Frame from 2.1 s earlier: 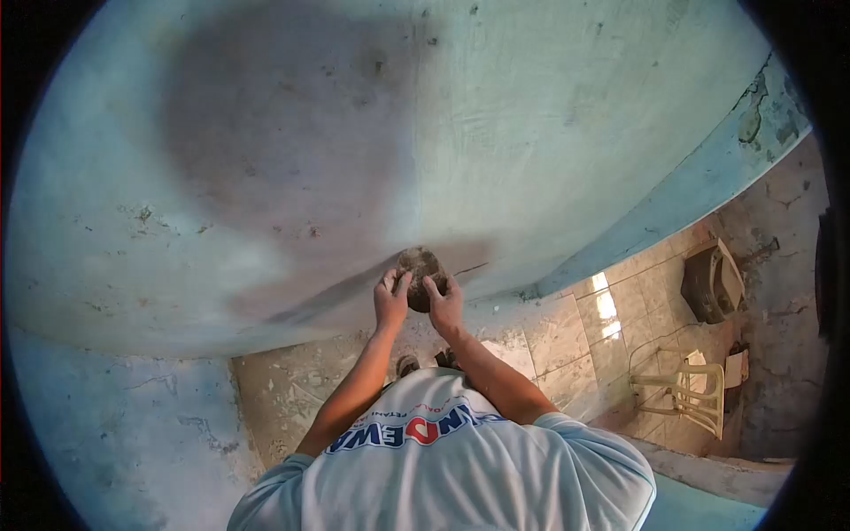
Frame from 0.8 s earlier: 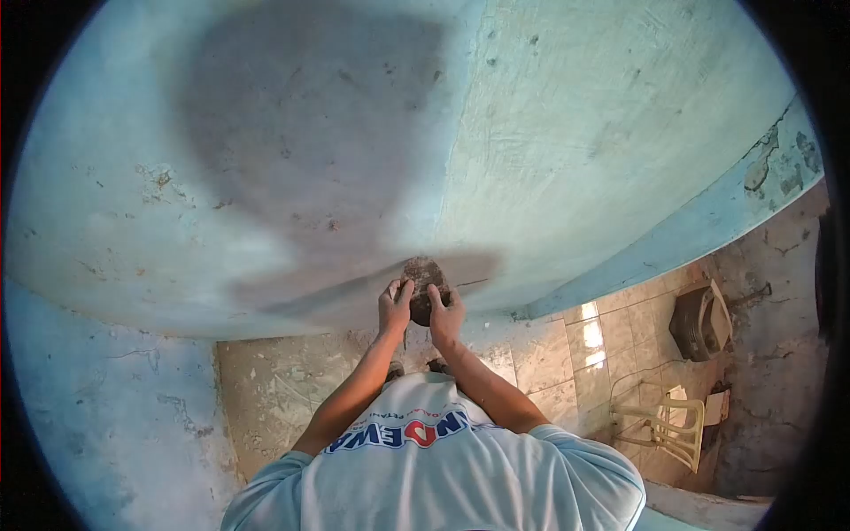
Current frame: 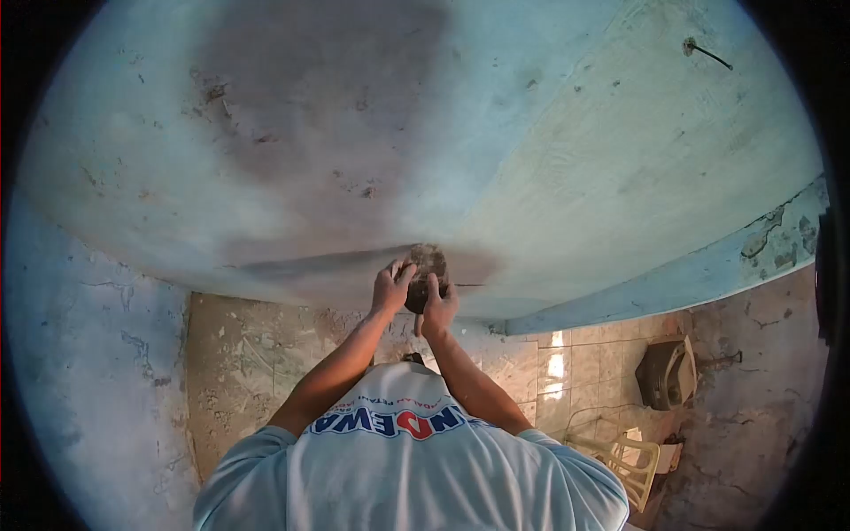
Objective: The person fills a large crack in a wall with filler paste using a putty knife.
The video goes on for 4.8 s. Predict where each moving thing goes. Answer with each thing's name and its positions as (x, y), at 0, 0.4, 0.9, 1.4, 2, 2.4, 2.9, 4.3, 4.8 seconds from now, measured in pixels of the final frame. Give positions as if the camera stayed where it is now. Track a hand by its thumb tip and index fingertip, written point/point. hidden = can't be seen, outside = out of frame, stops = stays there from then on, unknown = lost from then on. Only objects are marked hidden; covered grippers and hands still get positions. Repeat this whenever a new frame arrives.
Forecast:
oval metal trowel with wooden handle: (424, 281) (428, 277) (427, 283) (443, 267) (448, 262) (440, 274) (440, 285) (447, 264) (443, 277)
left hand: (412, 265)/(407, 264) (416, 262)/(410, 264) (416, 265)/(411, 267) (434, 251)/(431, 252) (437, 251)/(433, 253) (433, 256)/(429, 258) (428, 265)/(429, 267) (441, 245)/(436, 247) (441, 254)/(434, 256)
right hand: (434, 274)/(437, 273) (439, 274)/(438, 273) (438, 275)/(436, 278) (456, 264)/(455, 265) (461, 260)/(458, 266) (454, 269)/(450, 276) (450, 276)/(449, 282) (460, 252)/(457, 273) (459, 261)/(452, 277)

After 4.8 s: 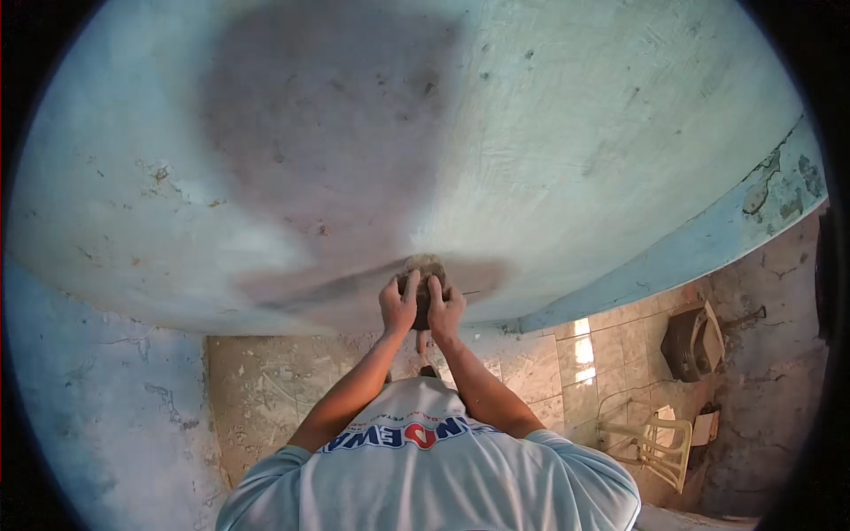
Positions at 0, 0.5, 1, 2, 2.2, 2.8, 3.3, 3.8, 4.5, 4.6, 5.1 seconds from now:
oval metal trowel with wooden handle: (422, 295) (423, 302) (423, 295) (415, 280) (415, 302) (415, 286) (418, 278) (421, 277) (417, 285) (419, 273) (421, 278)
left hand: (415, 273)/(412, 275) (418, 279)/(413, 283) (417, 273)/(412, 273) (405, 257)/(405, 260) (407, 279)/(405, 281) (409, 264)/(406, 267) (409, 257)/(409, 257) (411, 254)/(411, 253) (409, 262)/(409, 261) (409, 249)/(410, 247) (413, 257)/(412, 255)
right hand: (434, 277)/(432, 293) (435, 285)/(431, 285) (436, 277)/(433, 288) (427, 267)/(423, 277) (426, 284)/(425, 299) (429, 272)/(427, 285) (432, 261)/(426, 273) (433, 260)/(427, 271) (430, 268)/(427, 279) (434, 255)/(426, 265) (437, 262)/(428, 273)

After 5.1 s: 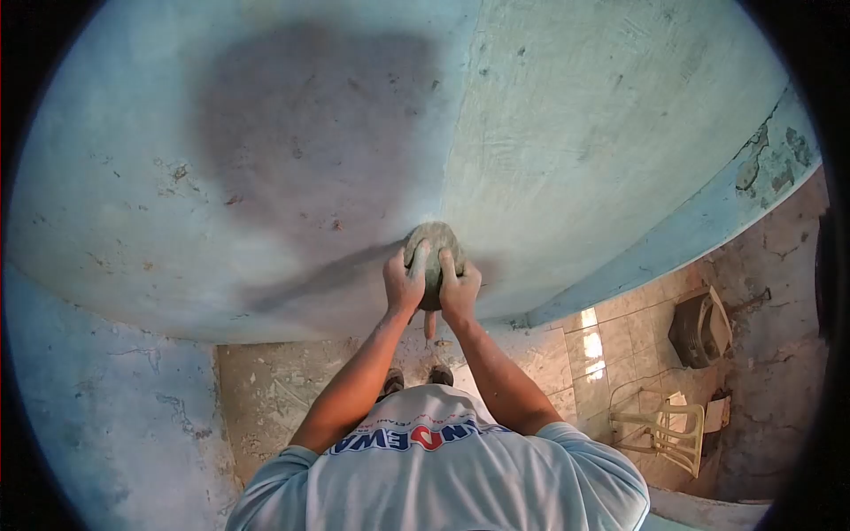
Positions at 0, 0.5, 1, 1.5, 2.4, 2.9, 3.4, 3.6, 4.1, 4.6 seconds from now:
oval metal trowel with wooden handle: (432, 268) (422, 288) (421, 300) (420, 289) (422, 283) (420, 271) (420, 272) (420, 284) (420, 270) (421, 256)
left hand: (424, 247)/(421, 247) (415, 266)/(415, 268) (413, 276)/(412, 283) (410, 264)/(411, 271) (412, 261)/(412, 268) (409, 247)/(411, 248) (411, 249)/(412, 254) (409, 259)/(411, 263) (410, 245)/(412, 250) (409, 231)/(411, 237)
right hand: (447, 251)/(438, 263) (434, 273)/(432, 281) (431, 280)/(431, 287) (430, 266)/(432, 272) (433, 268)/(432, 275) (430, 256)/(428, 264) (433, 256)/(430, 263) (433, 265)/(430, 273) (432, 253)/(431, 258) (435, 239)/(431, 257)

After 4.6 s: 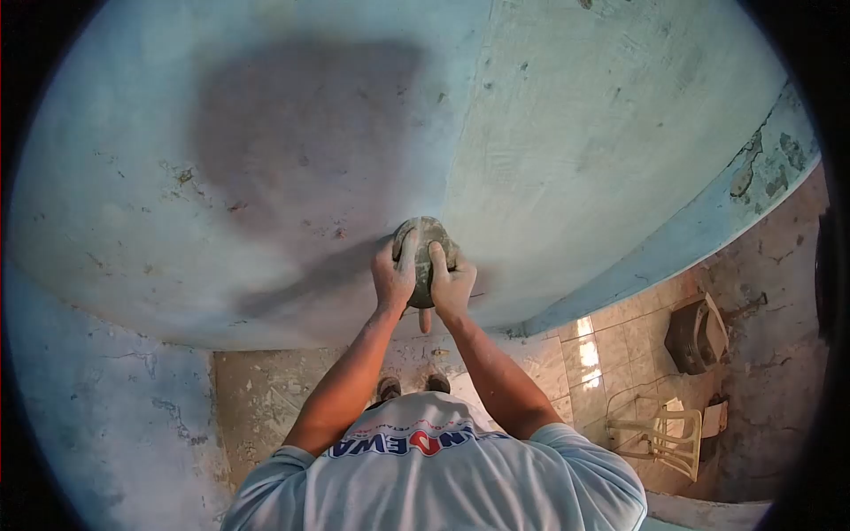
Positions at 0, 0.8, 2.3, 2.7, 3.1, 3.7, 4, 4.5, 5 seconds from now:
oval metal trowel with wooden handle: (422, 264) (424, 269) (418, 300) (418, 293) (419, 284) (429, 308) (428, 281) (411, 299) (414, 316)
left hand: (411, 239)/(413, 246) (413, 243)/(415, 251) (408, 273)/(408, 277) (409, 270)/(408, 273) (408, 260)/(410, 267) (422, 286)/(419, 286) (419, 262)/(419, 264) (404, 282)/(404, 286) (407, 294)/(406, 299)
right hand: (436, 248)/(432, 266) (437, 250)/(431, 261) (428, 281)/(430, 287) (429, 277)/(432, 288) (430, 268)/(429, 275) (440, 289)/(439, 298) (438, 265)/(438, 277) (423, 284)/(423, 290) (423, 298)/(425, 304)

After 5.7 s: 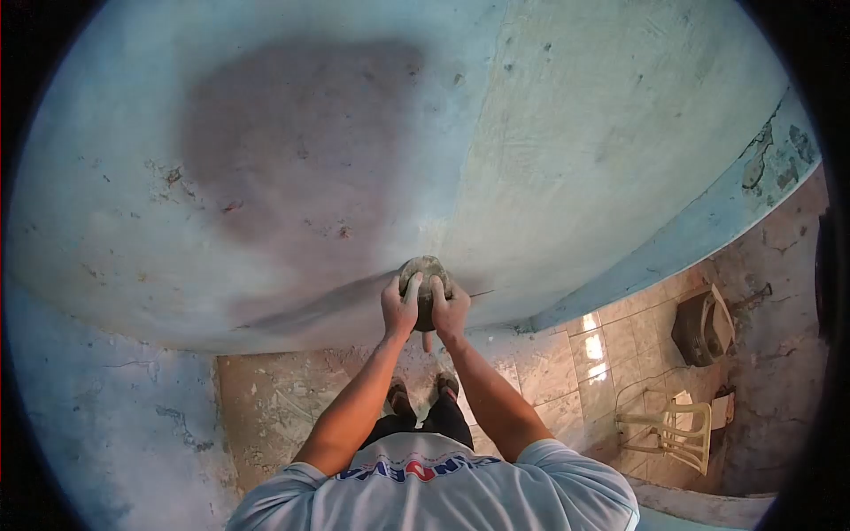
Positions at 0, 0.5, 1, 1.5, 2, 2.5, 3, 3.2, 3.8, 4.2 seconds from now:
oval metal trowel with wooden handle: (425, 295) (423, 302) (418, 319) (417, 308) (417, 284) (416, 285) (417, 291) (417, 294) (420, 285) (417, 269)
left hand: (418, 277)/(417, 282) (416, 285)/(414, 287) (411, 293)/(407, 293) (410, 286)/(406, 284) (409, 263)/(408, 263) (406, 260)/(408, 265) (409, 267)/(407, 270) (407, 270)/(404, 269) (410, 260)/(408, 261) (407, 245)/(407, 252)
right hand: (435, 279)/(435, 288) (433, 287)/(436, 296) (429, 299)/(429, 307) (428, 286)/(430, 286) (429, 264)/(428, 280) (428, 266)/(429, 272) (431, 275)/(432, 283) (430, 274)/(430, 279) (433, 266)/(430, 272) (428, 254)/(429, 261)

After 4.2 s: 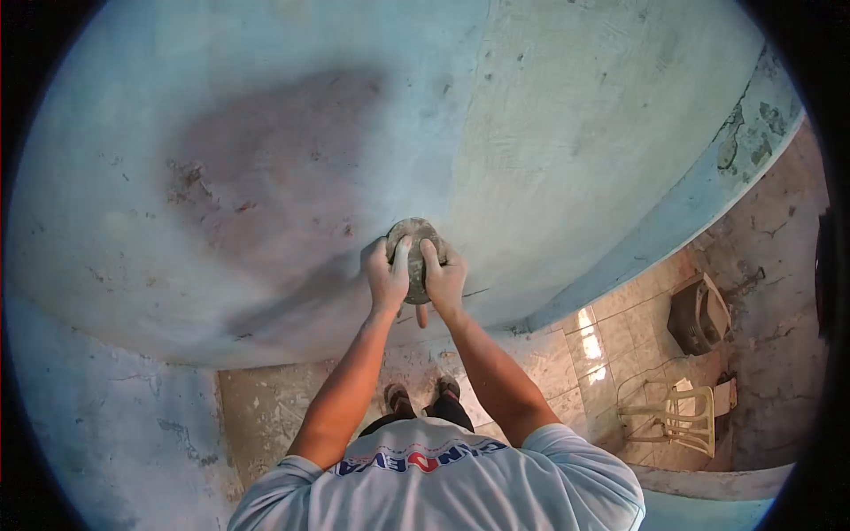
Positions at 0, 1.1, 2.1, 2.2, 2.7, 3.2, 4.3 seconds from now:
oval metal trowel with wooden handle: (416, 263) (419, 307) (421, 268) (422, 278) (422, 296) (422, 299) (411, 279)
left hand: (407, 240)/(406, 247) (412, 290)/(407, 282) (412, 254)/(413, 251) (413, 261)/(413, 259) (412, 275)/(411, 271) (411, 280)/(406, 272) (402, 262)/(403, 260)
right hand: (426, 249)/(426, 256) (430, 290)/(433, 299) (433, 252)/(430, 264) (434, 259)/(432, 274) (432, 279)/(436, 282) (433, 271)/(435, 279) (422, 263)/(423, 270)

